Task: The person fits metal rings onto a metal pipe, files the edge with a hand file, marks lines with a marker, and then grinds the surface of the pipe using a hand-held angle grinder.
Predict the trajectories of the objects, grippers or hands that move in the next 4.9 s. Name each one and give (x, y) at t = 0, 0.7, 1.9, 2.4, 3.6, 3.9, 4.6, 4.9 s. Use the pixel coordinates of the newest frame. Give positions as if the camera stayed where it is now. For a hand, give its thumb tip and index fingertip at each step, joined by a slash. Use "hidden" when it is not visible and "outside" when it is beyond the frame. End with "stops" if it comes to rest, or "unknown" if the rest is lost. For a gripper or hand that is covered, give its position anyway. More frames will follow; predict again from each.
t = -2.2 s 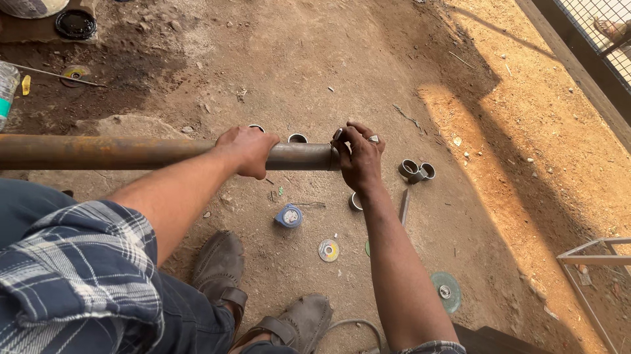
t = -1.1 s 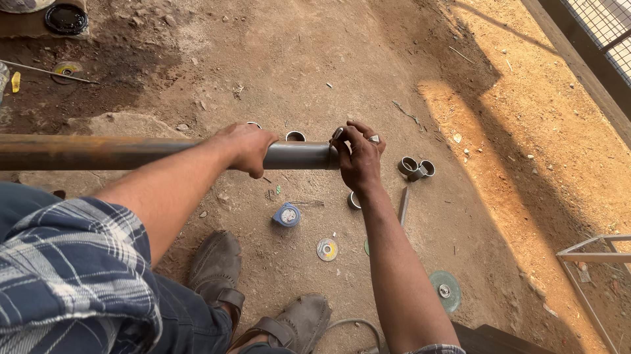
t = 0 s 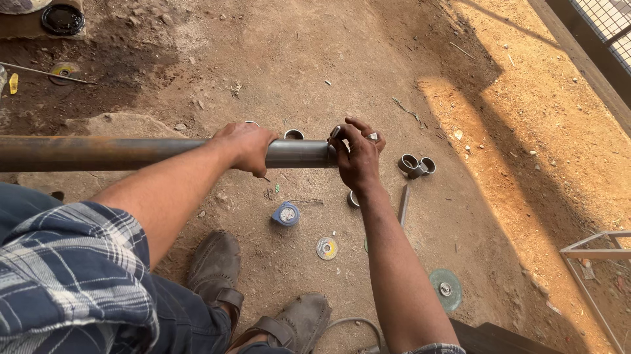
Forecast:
long rusty metal pipe: (163, 153) (158, 155) (166, 153) (174, 154) (190, 153) (180, 151) (191, 147) (191, 155)
short metal ring: (333, 154) (331, 157) (335, 155) (337, 157) (349, 219) stops
white marker stick: (336, 132) (334, 124) (330, 231) (322, 226) stops
left hand: (258, 175)/(273, 149) (268, 175)/(279, 141) (268, 182)/(274, 147) (271, 184)/(278, 146) (272, 172)/(282, 139) (255, 160)/(272, 141) (279, 168)/(284, 140) (267, 165)/(272, 153)
right hand: (336, 140)/(332, 138) (332, 132)/(332, 130) (328, 224)/(329, 222) (349, 171)/(346, 177) (335, 232)/(346, 206) (344, 222)/(357, 200) (366, 202)/(373, 193) (383, 162)/(388, 150)

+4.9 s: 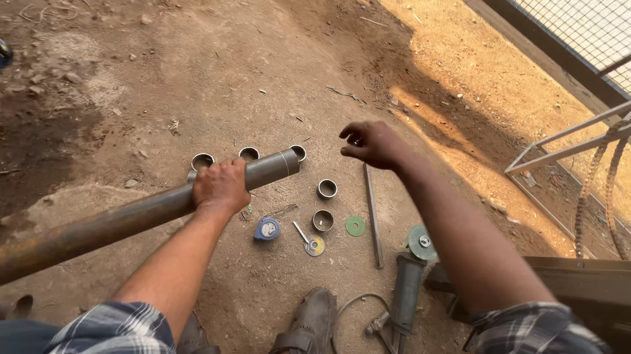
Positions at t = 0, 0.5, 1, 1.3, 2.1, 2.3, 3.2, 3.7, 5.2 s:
long rusty metal pipe: (153, 210) (167, 199) (180, 191) (175, 199) (139, 225) (138, 264) stops
angle grinder with green disc: (408, 280) (408, 280) (419, 273) (418, 267) (415, 247) (422, 213) (363, 233) (352, 216) (348, 209)
left hand: (234, 191)/(234, 177) (249, 209)/(241, 179) (247, 206)/(245, 167) (246, 203)/(243, 167) (255, 199)/(231, 160) (292, 192)/(253, 167) (355, 254)/(355, 216) (366, 237)/(346, 209) (365, 237)/(342, 207)
right hand: (341, 152)/(341, 139) (398, 206)/(396, 192) (415, 268)/(435, 268) (402, 268)/(431, 264) (395, 242)/(410, 231) (409, 192)/(424, 169) (367, 165)/(335, 160) (359, 156)/(342, 166) (362, 149)/(337, 165)

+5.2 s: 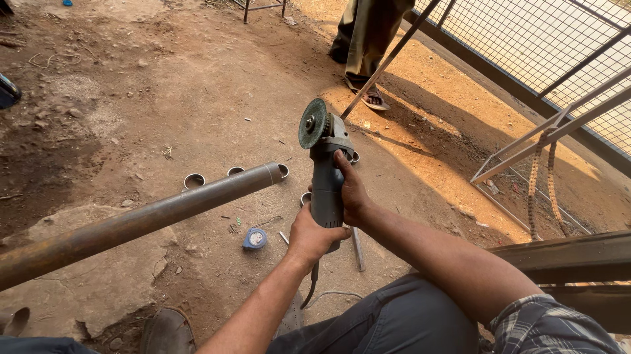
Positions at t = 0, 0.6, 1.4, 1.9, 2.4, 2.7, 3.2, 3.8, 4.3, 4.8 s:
long rusty metal pipe: (143, 220) (143, 220) (143, 220) (143, 220) (143, 220) (143, 220) (143, 220) (64, 249) (95, 225) (96, 226)
left hand: (348, 235)/(325, 210) (342, 230)/(320, 205) (344, 232)/(316, 206) (344, 234)/(317, 208) (347, 235)/(319, 211) (353, 237)/(324, 211) (351, 235)/(320, 207) (166, 233)/(178, 194) (165, 217)/(174, 207) (169, 214)/(173, 200)
right hand: (340, 152)/(318, 171) (344, 153)/(315, 163) (346, 154)/(320, 164) (345, 156)/(321, 168) (347, 157)/(321, 173) (360, 155)/(328, 171) (320, 178)/(323, 178) (318, 186)/(327, 180) (314, 192)/(322, 184) (312, 193)/(323, 184)

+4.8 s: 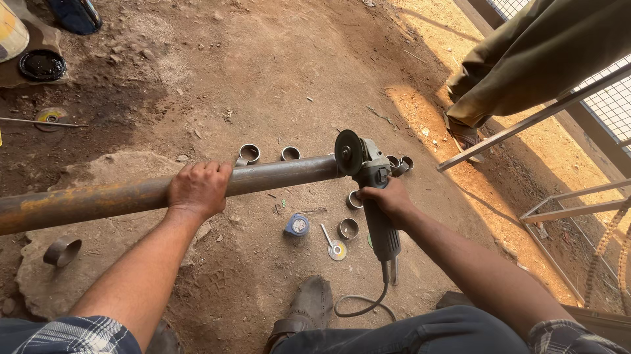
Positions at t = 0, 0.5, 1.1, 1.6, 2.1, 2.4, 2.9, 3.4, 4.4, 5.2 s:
long rusty metal pipe: (173, 191) (172, 191) (166, 191) (162, 193) stops

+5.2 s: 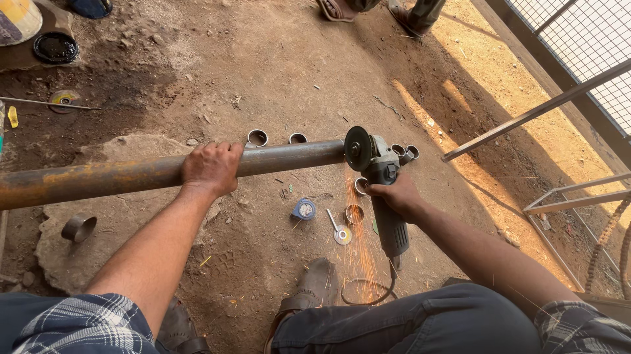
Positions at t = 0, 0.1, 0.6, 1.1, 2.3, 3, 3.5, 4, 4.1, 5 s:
left hand: (227, 168)/(230, 154) (228, 168)/(230, 154) (227, 169)/(230, 155) (225, 175)/(230, 158) (230, 185)/(235, 160) (230, 185)/(234, 159) (234, 166)/(242, 153) (229, 169)/(236, 160) (230, 162)/(236, 157) (224, 173)/(232, 161)
right hand: (368, 191)/(379, 183) (368, 192)/(379, 183) (370, 191)/(377, 184) (369, 192)/(379, 184) (368, 186)/(378, 181) (367, 183)/(374, 182) (373, 178)/(382, 174) (370, 181)/(383, 177) (370, 181)/(383, 178) (366, 185)/(378, 181)

